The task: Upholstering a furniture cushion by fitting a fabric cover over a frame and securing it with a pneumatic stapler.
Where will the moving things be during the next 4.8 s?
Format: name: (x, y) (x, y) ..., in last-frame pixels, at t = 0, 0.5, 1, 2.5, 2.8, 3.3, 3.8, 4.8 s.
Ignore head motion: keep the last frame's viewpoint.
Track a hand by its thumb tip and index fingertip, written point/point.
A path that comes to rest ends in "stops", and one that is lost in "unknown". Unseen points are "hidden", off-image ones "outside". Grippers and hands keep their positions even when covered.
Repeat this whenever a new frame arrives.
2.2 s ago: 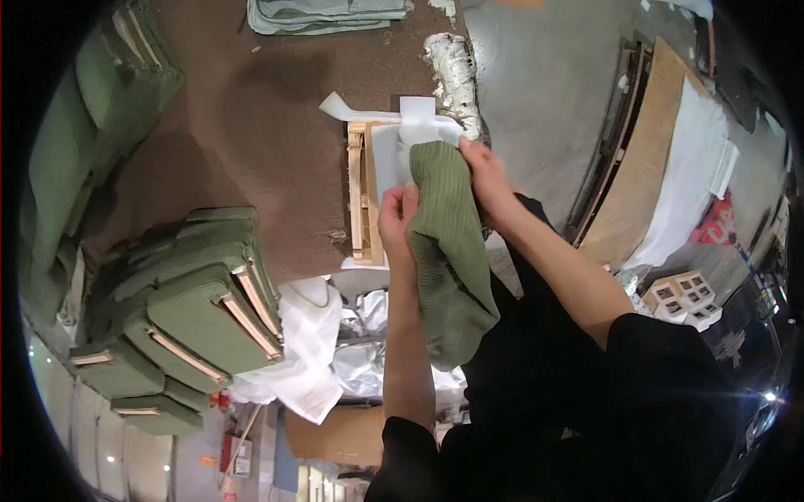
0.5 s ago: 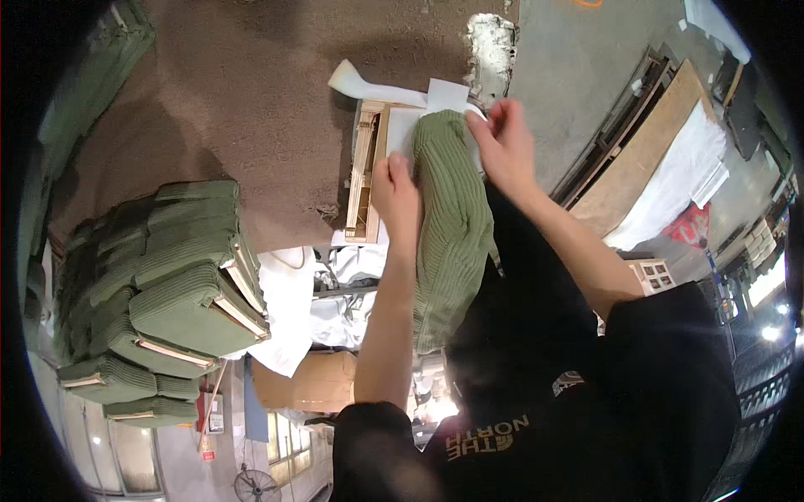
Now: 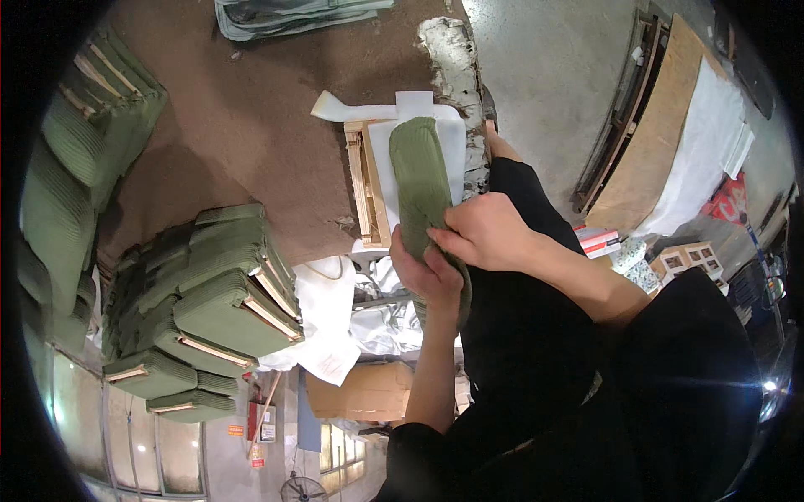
green ribbed fabric cover: (423, 195) (446, 215) (502, 256) (481, 262) (493, 232) (453, 270) (491, 271) (454, 237)
wooden cushion frame with white padding: (408, 182) (426, 188) (453, 219) (434, 239) (438, 194) (432, 190) (447, 183) (434, 186)
left hand: (426, 241)/(395, 224) (441, 250)/(426, 232) (473, 284)/(481, 273) (480, 290)/(481, 262) (477, 294)/(479, 270) (404, 313)/(403, 306) (499, 211)/(473, 194) (413, 123)/(411, 145)
right hand: (432, 232)/(466, 235) (451, 321)/(469, 304) (442, 187)/(435, 170) (441, 238)/(441, 209) (472, 100)/(523, 71) (480, 212)/(478, 202) (526, 173)/(505, 182) (448, 106)/(451, 139)

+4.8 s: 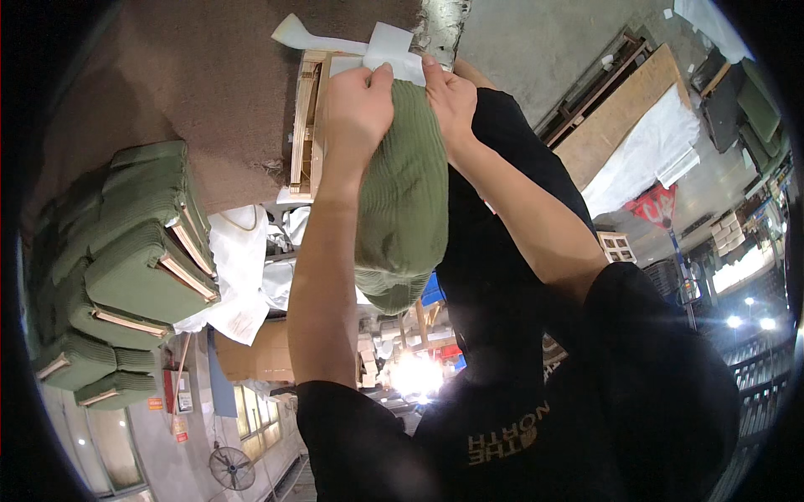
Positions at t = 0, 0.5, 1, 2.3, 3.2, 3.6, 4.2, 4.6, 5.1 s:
green ribbed fabric cover: (402, 195) (406, 183) (431, 153) (366, 239) (358, 184) (349, 174) (377, 186) (373, 247) (406, 214)
wooden cushion frame with white padding: (389, 138) (391, 142) (399, 154) (369, 194) hidden hidden hidden hidden (390, 200)
left hand: (387, 67)/(375, 91) (385, 33)/(371, 43) (359, 50)/(353, 54) (379, 200)/(372, 185) (361, 173)/(369, 158) (356, 161)/(366, 155) (370, 161)/(382, 150) (379, 262)/(364, 255) (364, 274)/(365, 257)
right hand: (425, 59)/(414, 93) (421, 53)/(417, 73) (427, 51)/(434, 71) (377, 197)/(364, 185) (358, 170)/(346, 155) (351, 162)/(342, 149) (349, 208)/(344, 183) (423, 243)/(373, 252) (470, 166)/(453, 111)

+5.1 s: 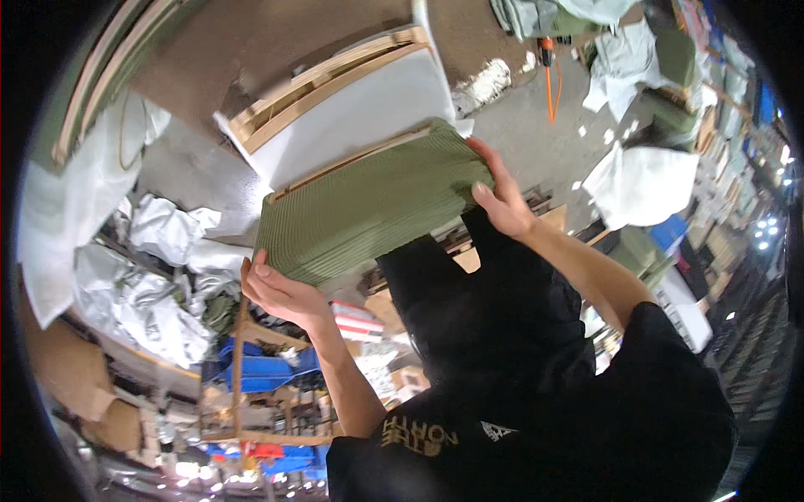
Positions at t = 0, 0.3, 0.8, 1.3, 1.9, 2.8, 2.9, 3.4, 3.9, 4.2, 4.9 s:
green ribbed fabric cover: (371, 207) (388, 199) (381, 196) (377, 147) (392, 157) (431, 159) (440, 164) (429, 195) (410, 196) (418, 192) (408, 199)
wooden cushion frame with white padding: (364, 182) (376, 172) (378, 179) (383, 130) (389, 136) (381, 125) (380, 133) (386, 156) (386, 156) (387, 149) (385, 159)
left hand: (257, 267)/(260, 252) (344, 232)/(335, 226) (408, 140)/(388, 142) (415, 59)/(395, 87) (428, 55)/(405, 68) (419, 98)/(407, 118) (424, 102)/(415, 121) (442, 92)/(431, 118) (300, 235)/(315, 232) (297, 224)/(309, 214) (453, 121)/(430, 92)
right hand: (469, 187)/(470, 143) (468, 159)/(444, 150) (421, 160)/(404, 152) (449, 85)/(440, 91) (453, 83)/(445, 91) (458, 101)/(464, 91) (460, 108)/(470, 91) (479, 95)/(480, 97) (501, 95)/(489, 112) (509, 81)/(512, 107) (495, 91)/(482, 112)

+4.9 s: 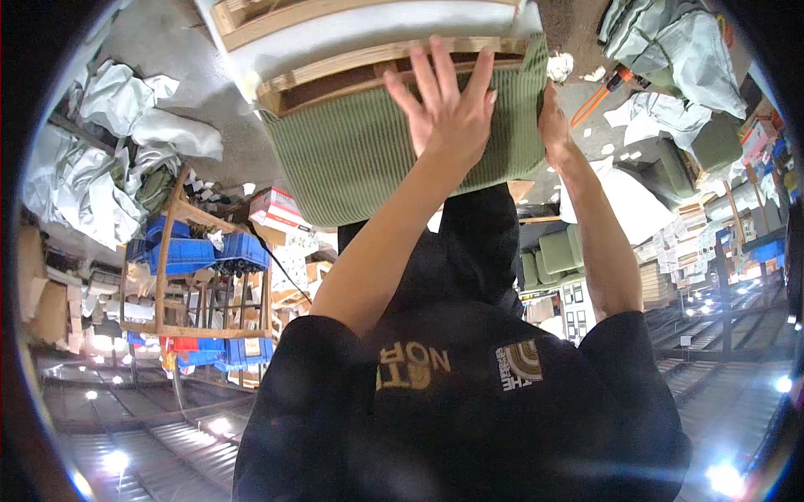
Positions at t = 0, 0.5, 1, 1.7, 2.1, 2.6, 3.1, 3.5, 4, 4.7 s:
green ribbed fabric cover: (396, 144) (402, 145) (450, 97) (512, 90) (507, 97) (397, 131) (462, 126) outside outside (443, 199)
wooden cushion frame with white padding: (389, 90) (386, 85) (455, 54) (512, 90) (507, 97) (387, 78) (462, 126) outside outside (443, 199)
left hand: (489, 95)/(483, 53) (481, 85)/(475, 41) (558, 108)/(549, 69) (586, 96)/(585, 51) (564, 77)/(543, 32) (259, 175)/(275, 167) (437, 356)/(357, 222) (608, 181)/(618, 96) outside (379, 230)/(367, 223)
right hand: (547, 82)/(518, 87) (517, 123)/(479, 113) (547, 118)/(530, 96) (489, 109)/(473, 90) (507, 101)/(480, 91) (524, 105)/(520, 93) (570, 174)/(554, 92) unknown

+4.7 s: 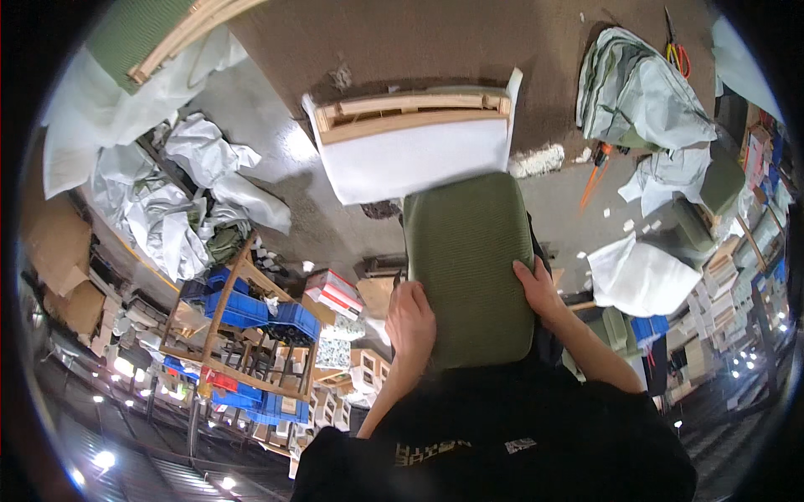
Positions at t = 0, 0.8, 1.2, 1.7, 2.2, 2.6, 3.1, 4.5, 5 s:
green ribbed fabric cover: (470, 267) (471, 241) (471, 243) (480, 249) (480, 240) (481, 238) (476, 183) (460, 200) (434, 182)
wooden cushion frame with white padding: (470, 267) (471, 241) (471, 243) (480, 249) (480, 240) (481, 238) (476, 183) (462, 161) (433, 173)
left hand: (421, 287)/(413, 283) (437, 229)/(428, 243) (427, 210)/(422, 233) (414, 162)/(411, 180) (404, 153)/(404, 171) (403, 158)/(404, 180) (405, 163)/(418, 156) (353, 211)/(341, 196) (306, 230)/(300, 225)
right hand: (516, 263)/(520, 257) (487, 267)/(518, 215) (468, 219)/(482, 178) (445, 160)/(453, 130) (436, 135)/(443, 134) (512, 128)/(517, 135) (534, 244)/(547, 189) (573, 184)/(562, 185) (506, 149)/(475, 138)

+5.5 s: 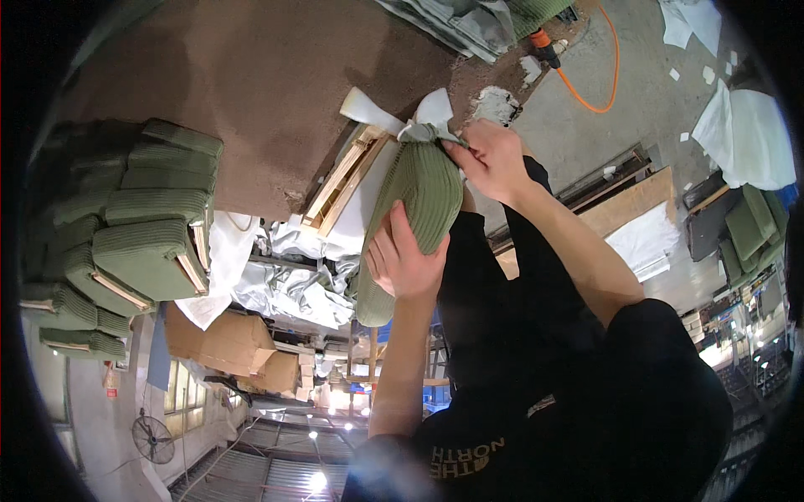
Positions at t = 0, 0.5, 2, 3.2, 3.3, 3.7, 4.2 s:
green ribbed fabric cover: (408, 220) (389, 251) (380, 251) (380, 268) (373, 269) (432, 224) (402, 250)
wooden cushion frame with white padding: (400, 201) (379, 206) (363, 235) (354, 250) (348, 254) (393, 204) (382, 208)
left hand: (436, 230)/(394, 201) (447, 230)/(412, 202) (392, 248)/(408, 249) (372, 314)/(375, 308) (383, 311)/(369, 296) (421, 277)/(386, 259) (460, 214)/(421, 184)
right hand: (449, 144)/(476, 155) (468, 202)/(502, 208) (413, 284)/(358, 281) (394, 313)/(368, 286) (376, 288)/(359, 279) (462, 129)/(478, 128) (465, 207)/(472, 188)

